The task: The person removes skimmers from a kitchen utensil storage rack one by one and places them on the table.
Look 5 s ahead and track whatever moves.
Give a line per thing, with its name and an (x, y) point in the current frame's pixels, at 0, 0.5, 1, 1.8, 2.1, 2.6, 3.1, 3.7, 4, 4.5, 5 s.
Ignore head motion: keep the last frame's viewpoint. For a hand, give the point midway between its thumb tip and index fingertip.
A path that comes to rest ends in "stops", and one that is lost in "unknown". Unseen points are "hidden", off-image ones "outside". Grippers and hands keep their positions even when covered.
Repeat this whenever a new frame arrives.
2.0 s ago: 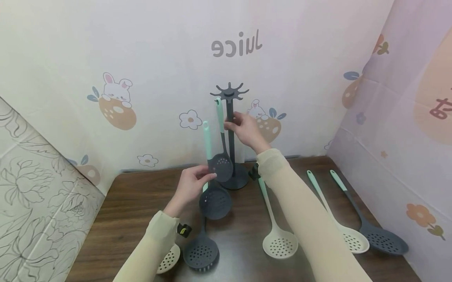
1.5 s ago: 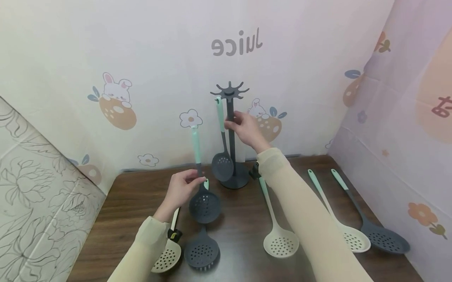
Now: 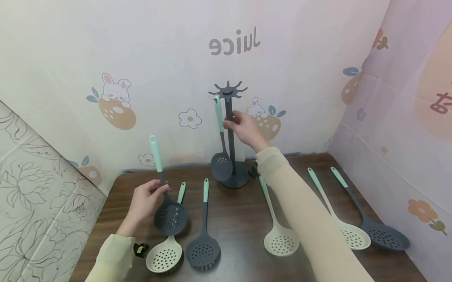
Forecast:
dark gray skimmer with mint handle: (165, 193) (154, 197) (149, 204) (144, 214) (145, 217) (146, 221) (148, 225) (147, 228) stops
left hand: (173, 187) (163, 191) (157, 197) (153, 207) (154, 212) (156, 215) (158, 220) (156, 225) stops

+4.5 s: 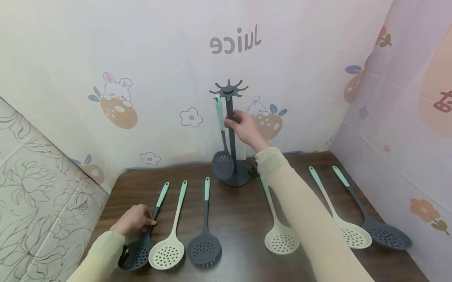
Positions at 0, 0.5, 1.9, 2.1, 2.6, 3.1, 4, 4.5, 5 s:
dark gray skimmer with mint handle: (150, 228) (143, 228) (145, 227) (145, 225) (145, 226) (143, 218) stops
left hand: (158, 224) (158, 222) (158, 222) (158, 222) (159, 222) (160, 205) (212, 152) (231, 148) (236, 145)
right hand: (231, 119) (230, 119) (233, 109) (233, 109) (228, 112) stops

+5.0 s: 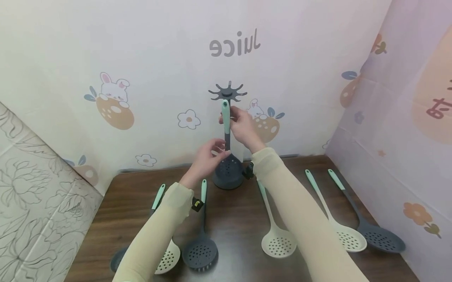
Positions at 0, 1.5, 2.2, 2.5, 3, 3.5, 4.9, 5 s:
dark gray skimmer with mint handle: (227, 147) (223, 152) (212, 154) (205, 156) (187, 162) (171, 166) (119, 199) (115, 201)
left hand: (234, 147) (234, 153) (224, 154) (217, 156) (199, 162) (183, 166) (128, 195) (125, 199)

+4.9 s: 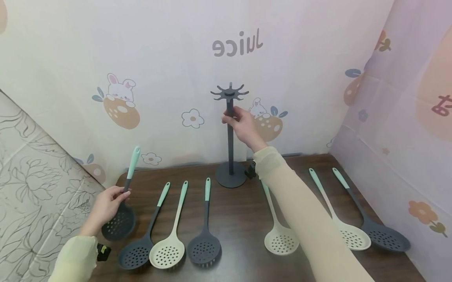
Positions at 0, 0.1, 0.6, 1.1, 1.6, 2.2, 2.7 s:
dark gray skimmer with mint handle: (125, 196) (122, 198) (115, 210) (116, 219) (119, 220) (121, 223) hidden
left hand: (134, 193) (132, 196) (124, 207) (124, 215) (128, 216) (129, 221) unknown

